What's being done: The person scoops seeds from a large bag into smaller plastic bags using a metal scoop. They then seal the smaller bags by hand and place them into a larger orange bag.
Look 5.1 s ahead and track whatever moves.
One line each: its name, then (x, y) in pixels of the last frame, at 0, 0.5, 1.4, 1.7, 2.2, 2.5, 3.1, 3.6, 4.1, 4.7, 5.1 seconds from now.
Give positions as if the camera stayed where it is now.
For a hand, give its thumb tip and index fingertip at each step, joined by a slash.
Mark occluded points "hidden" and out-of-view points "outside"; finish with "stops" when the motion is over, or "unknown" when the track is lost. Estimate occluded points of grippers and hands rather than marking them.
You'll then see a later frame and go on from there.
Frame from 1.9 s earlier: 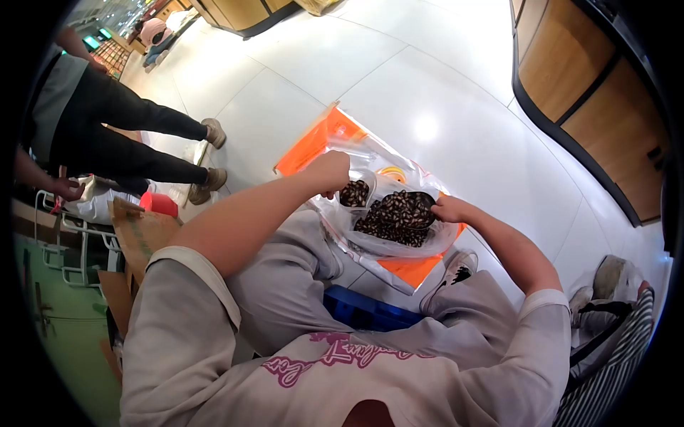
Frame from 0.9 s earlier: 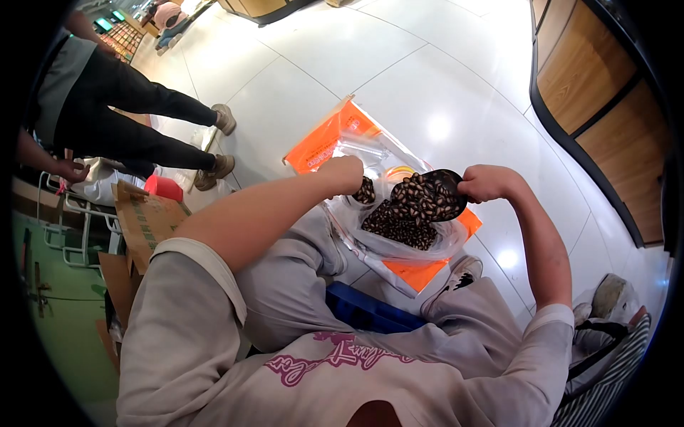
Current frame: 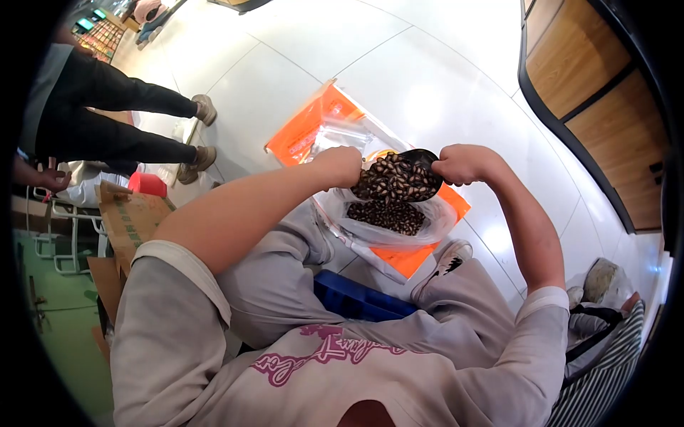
metal scoop: (410, 176) (406, 182) (396, 194) (395, 203) (435, 181) (417, 214) (399, 217) (401, 218) (408, 212) (409, 203) (410, 201)
small clear plastic bag of seeds: (357, 186) (356, 191) (356, 202) (364, 208) (358, 197) (349, 189) (335, 177) (332, 180) (342, 183) (351, 185) (347, 184)
left hand: (345, 171)/(342, 173) (345, 175)/(344, 175) (352, 190)/(348, 187) (349, 197)/(349, 199) (333, 189)/(335, 185) (322, 178)/(319, 181) (302, 164)/(307, 164) (303, 169)/(303, 172) (314, 169)/(313, 171) (326, 175)/(323, 177) (322, 174)/(319, 177)
right hand: (440, 168)/(455, 180) (435, 174)/(449, 186) (426, 190)/(437, 194) (428, 209)/(431, 214) (467, 191)/(468, 196) (434, 216)/(435, 217) (408, 226)/(414, 228) (405, 221)/(414, 225) (422, 215)/(429, 221) (431, 206)/(438, 214) (430, 202)/(438, 212)

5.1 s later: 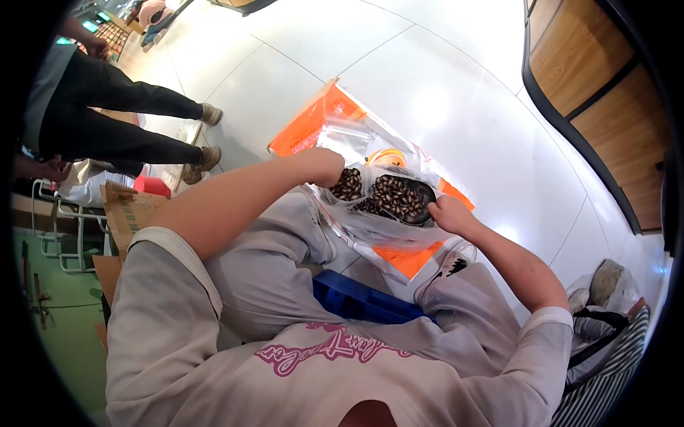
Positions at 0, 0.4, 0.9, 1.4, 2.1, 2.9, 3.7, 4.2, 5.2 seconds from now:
metal scoop: (411, 201) (414, 195) (418, 192) (419, 195) (399, 194) (393, 190) (404, 190) (410, 197) (405, 213)
small clear plastic bag of seeds: (346, 184) (343, 186) (346, 187) (351, 191) (355, 197) (357, 199) (350, 195) (339, 186) (347, 137)
left hand: (321, 173)/(318, 176) (319, 177)/(315, 179) (323, 177)/(320, 180) (329, 182)/(329, 181) (337, 187)/(336, 189) (339, 186)/(338, 189) (328, 181)/(328, 186) (310, 171)/(311, 171) (329, 111)/(317, 126)
right hand: (431, 202)/(440, 211) (438, 195)/(449, 206) (443, 190)/(452, 204) (446, 191)/(458, 203) (427, 185)/(441, 194) (422, 187)/(436, 194) (436, 182)/(447, 193) (434, 194)/(444, 205) (407, 169)/(409, 175)

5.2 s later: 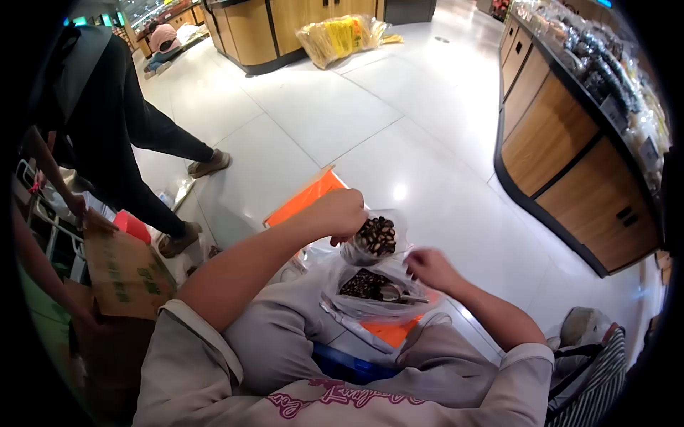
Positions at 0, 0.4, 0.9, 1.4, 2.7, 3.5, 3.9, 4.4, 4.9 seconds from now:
small clear plastic bag of seeds: (374, 237) (403, 209) (385, 270) (428, 251) (360, 310) (353, 320) stops
left hand: (362, 214)/(350, 225) (383, 169)/(383, 192) (386, 184)/(369, 202) (440, 282)/(457, 218) (371, 305)/(372, 293) (367, 302)/(371, 303) stops
right hand: (407, 259)/(408, 263) (431, 240)/(436, 229) (441, 257)/(450, 259) (475, 253)/(479, 251) (381, 300)/(385, 299) (377, 298)/(379, 301) stops

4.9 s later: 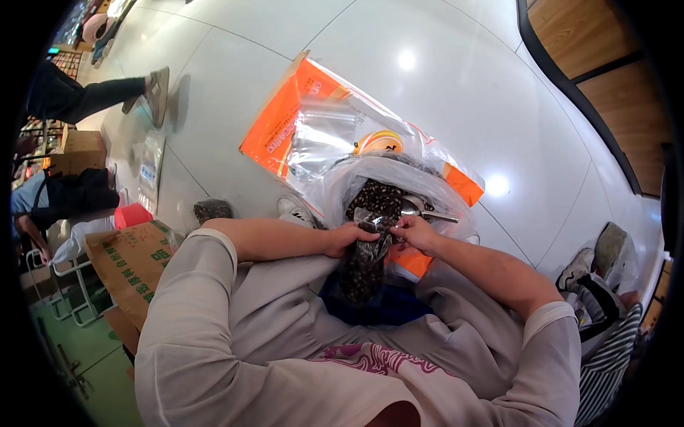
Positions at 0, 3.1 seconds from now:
small clear plastic bag of seeds: (364, 262) (373, 245)

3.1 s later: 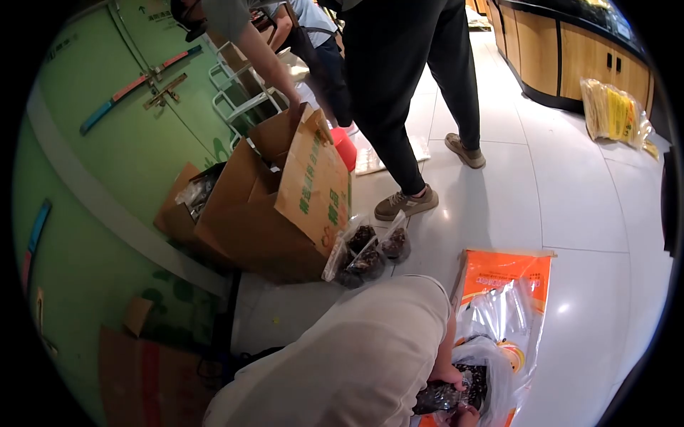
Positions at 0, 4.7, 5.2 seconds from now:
right hand: (460, 404)/(460, 406) (466, 398)/(467, 393) (469, 396)/(470, 392)

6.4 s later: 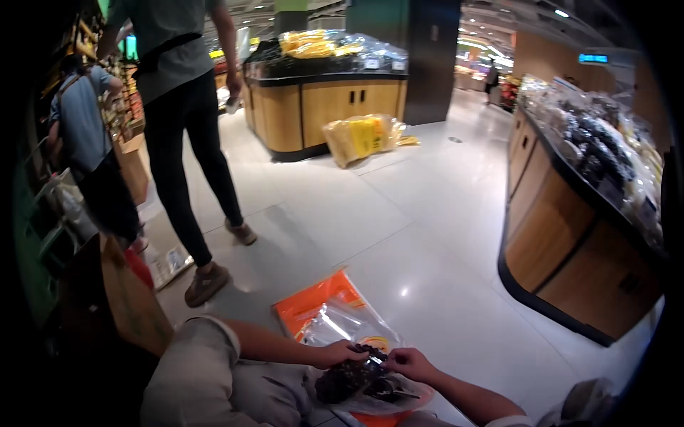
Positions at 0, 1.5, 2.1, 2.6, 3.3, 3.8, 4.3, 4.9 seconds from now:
small clear plastic bag of seeds: (348, 377) (355, 392) (353, 410) (349, 410) (345, 409) (347, 413) (345, 410) (349, 402)
left hand: (368, 355)/(369, 360) (375, 359)/(380, 364) (366, 383)/(371, 396) (361, 381)/(370, 395) (362, 381)/(368, 394) (361, 384)/(366, 398) (358, 383)/(365, 396) (361, 388)/(365, 393)
right hand: (384, 364)/(389, 365) (390, 371)/(400, 373) (380, 388)/(380, 391) (376, 387)/(377, 390) (374, 386)/(377, 391) (374, 388)/(376, 390) (374, 387)/(379, 385) (372, 393)/(373, 393)

